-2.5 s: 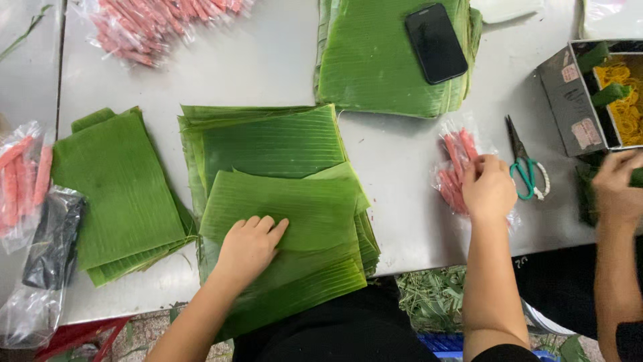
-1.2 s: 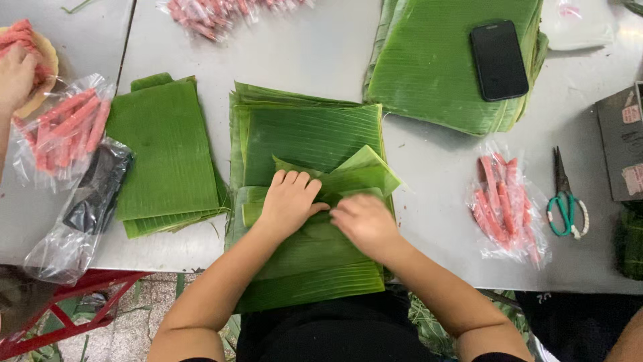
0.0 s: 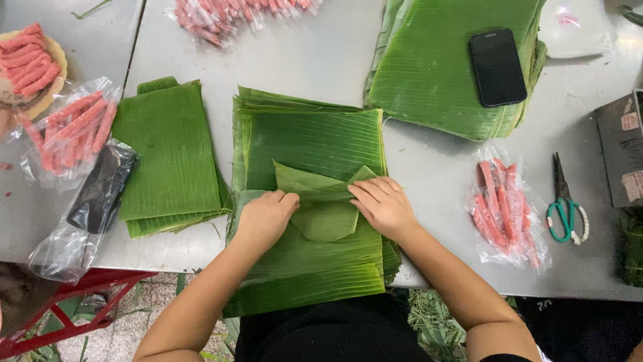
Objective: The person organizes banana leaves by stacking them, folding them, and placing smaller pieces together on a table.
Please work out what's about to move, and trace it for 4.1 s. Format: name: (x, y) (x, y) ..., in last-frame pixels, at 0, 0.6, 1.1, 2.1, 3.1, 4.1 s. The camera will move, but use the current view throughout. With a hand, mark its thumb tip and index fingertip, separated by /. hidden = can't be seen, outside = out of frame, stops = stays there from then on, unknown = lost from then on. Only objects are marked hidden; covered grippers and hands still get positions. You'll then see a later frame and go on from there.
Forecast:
light green banana leaf wrapper: (321, 187) (327, 182) (336, 178) (379, 193) outside hidden
broad banana leaf wrapper: (306, 269) (306, 269) (306, 269) (306, 269) (335, 170) (374, 161)
left hand: (293, 208)/(294, 202) (299, 186)/(298, 179) (304, 178)/(305, 166) (357, 204)/(364, 189) (314, 155)/(326, 139) (312, 223)/(323, 198)
right hand: (351, 201)/(350, 182) (360, 190)/(358, 170) (366, 184)/(369, 157) (417, 185)/(403, 170) (544, 150)/(555, 137) (490, 145)/(490, 139)

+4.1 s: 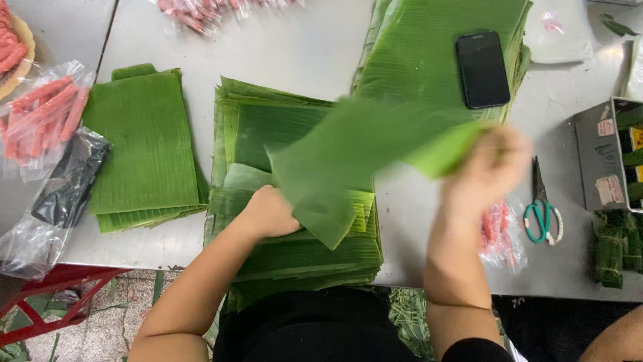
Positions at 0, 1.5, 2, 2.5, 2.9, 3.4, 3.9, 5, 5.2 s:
small rounded banana leaf piece: hidden (303, 171) (278, 176) hidden hidden hidden hidden hidden hidden
broad banana leaf wrapper: (367, 151) (345, 162) (328, 177) (317, 182) (318, 176) (319, 169) (321, 173) (346, 170) (362, 172)
left hand: (300, 215)/(312, 191) (291, 208)/(303, 197) (298, 202)/(297, 194) (293, 186)/(292, 181) (280, 180)/(289, 172) (284, 179)/(285, 165) (284, 183)/(284, 176) (332, 182)/(322, 150) (337, 179)/(345, 163)
right hand: (475, 141)/(475, 135) (486, 205)/(492, 203) (336, 201)/(336, 191) (333, 190)/(330, 181) (347, 184)/(339, 170) (349, 177)/(349, 158) (350, 179)/(350, 159) (374, 170)/(382, 141) (395, 167)/(386, 151)

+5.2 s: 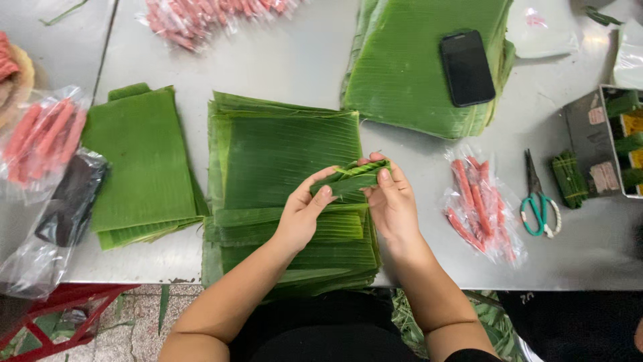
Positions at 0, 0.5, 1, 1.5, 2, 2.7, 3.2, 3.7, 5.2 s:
broad banana leaf wrapper: (350, 179) (554, 109) outside hidden hidden hidden hidden hidden hidden
ribbed banana leaf piece: (327, 224) (311, 221) (296, 188) (257, 178) (319, 177) (274, 188) (238, 195) (238, 150) (316, 213)
narrow banana leaf strip: hidden hidden hidden hidden hidden (354, 187) (338, 163) (321, 158) (338, 185)
left hand: (327, 187)/(334, 170) (317, 235)/(319, 185) (263, 213)/(270, 191) (239, 180)/(247, 176) (290, 188)/(298, 177) (256, 179)/(263, 179) (222, 200)/(229, 162) (194, 188)/(189, 178) (290, 221)/(299, 203)
right hand: (383, 170)/(373, 156) (558, 125)/(569, 110) outside (496, 103)/(506, 88) (346, 178)/(342, 168) (369, 174)/(364, 167) (383, 160)/(374, 144) (377, 172)/(372, 162) (448, 224)/(458, 218)

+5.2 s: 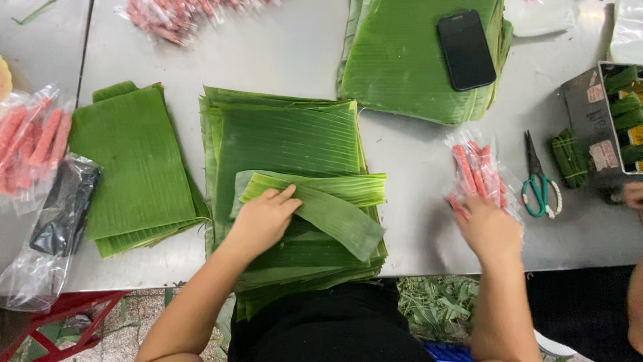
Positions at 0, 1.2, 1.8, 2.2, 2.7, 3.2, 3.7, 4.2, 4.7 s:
ribbed banana leaf piece: (316, 209) (323, 207) (325, 209) (326, 210) (325, 210) (315, 214) (316, 205) (312, 182) (308, 178)
narrow banana leaf strip: (337, 189) (337, 189) (337, 189) (337, 189) (337, 189) (337, 189) (335, 182) (338, 169) hidden
plastic-wrapped pink meat stick: hidden hidden (479, 177) (481, 167) (475, 176) (320, 205) hidden hidden hidden
plastic-wrapped pink meat stick: (457, 208) (422, 185) (449, 162) stops
left hand: (290, 216)/(299, 198) (294, 224)/(302, 214) (295, 226)/(304, 215) (296, 226)/(304, 215) (295, 227)/(304, 216) (299, 226)/(302, 217) (288, 220)/(291, 208) (276, 193)/(279, 185) (275, 196)/(278, 181)
right hand: (450, 214)/(459, 207) (424, 198)/(436, 180) (473, 189)/(473, 186) (489, 187)/(488, 182) (477, 188)/(470, 186) (321, 223)/(316, 210) (334, 214)/(327, 202) (341, 187)/(335, 176) (341, 183)/(335, 166)

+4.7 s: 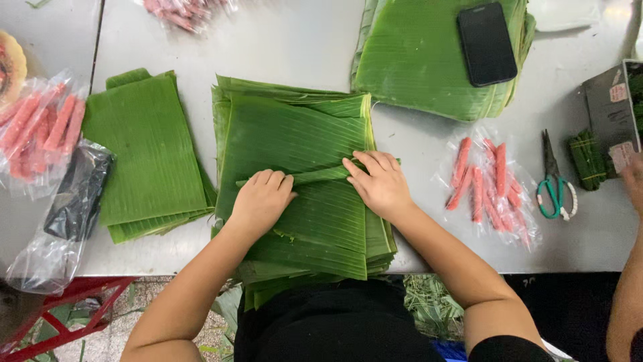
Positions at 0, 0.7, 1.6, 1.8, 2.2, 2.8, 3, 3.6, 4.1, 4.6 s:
ribbed banana leaf piece: (320, 175) (330, 165) (395, 183) (554, 138) outside outside hidden hidden hidden hidden
large dark banana leaf: (296, 171) (296, 171) (296, 171) (296, 171) (296, 171) (322, 172) (345, 198) (306, 170) (303, 178) (312, 177)
thin pale banana leaf strip: hidden hidden hidden hidden hidden hidden hidden hidden (318, 223) (505, 85)
left hand: (285, 191)/(288, 177) (294, 185)/(291, 160) (354, 199)/(357, 177) (344, 218)/(344, 180) (293, 236)/(310, 209) (313, 209)/(324, 197) (308, 223)/(319, 223) (325, 191)/(321, 166) (334, 221)/(335, 201) (323, 213)/(296, 167)
right hand: (351, 180)/(346, 162) (364, 161)/(362, 138) (412, 174)/(402, 160) (544, 153)/(554, 142) outside (382, 231)/(367, 196) (419, 172)/(422, 154) (397, 148)/(394, 134) (391, 155)/(394, 137) (568, 121)/(564, 110)

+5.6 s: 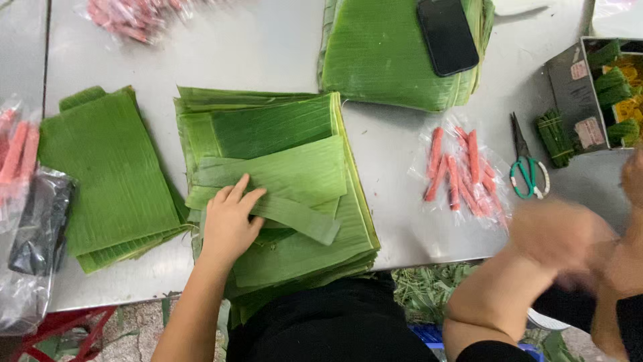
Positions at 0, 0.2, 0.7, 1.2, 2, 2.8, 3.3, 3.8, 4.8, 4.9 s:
large dark banana leaf: (286, 176) (286, 176) (286, 176) (294, 194) (292, 190) (285, 186) (297, 177) (325, 186) hidden hidden
thin pale banana leaf strip: (281, 211) (270, 204) (267, 200) (301, 216) hidden hidden hidden hidden hidden hidden
rectangular green banana leaf: (109, 171) (109, 171) (109, 171) (109, 171) (109, 171) (109, 171) (109, 171) (109, 171) (80, 150) (40, 123)
plastic-wrapped pink meat stick: (435, 180) (435, 180) (451, 174) (302, 215) hidden hidden hidden hidden hidden hidden
left hand: (257, 216)/(260, 188) (246, 205)/(251, 190) (253, 209)/(253, 200) (284, 223)/(287, 214) (257, 215)/(261, 201) (253, 205)/(251, 202) (267, 202)/(252, 165) (306, 208)/(296, 173) (98, 188)/(89, 183) (78, 195)/(72, 183)
right hand: (521, 158)/(525, 151) (521, 179)/(522, 176) (447, 187)/(457, 189) (318, 224)/(317, 210) (327, 200)/(317, 185) (319, 189)/(312, 174) (340, 171)/(333, 145) (351, 182)/(344, 157) (555, 104)/(582, 91) (490, 132)/(497, 120)

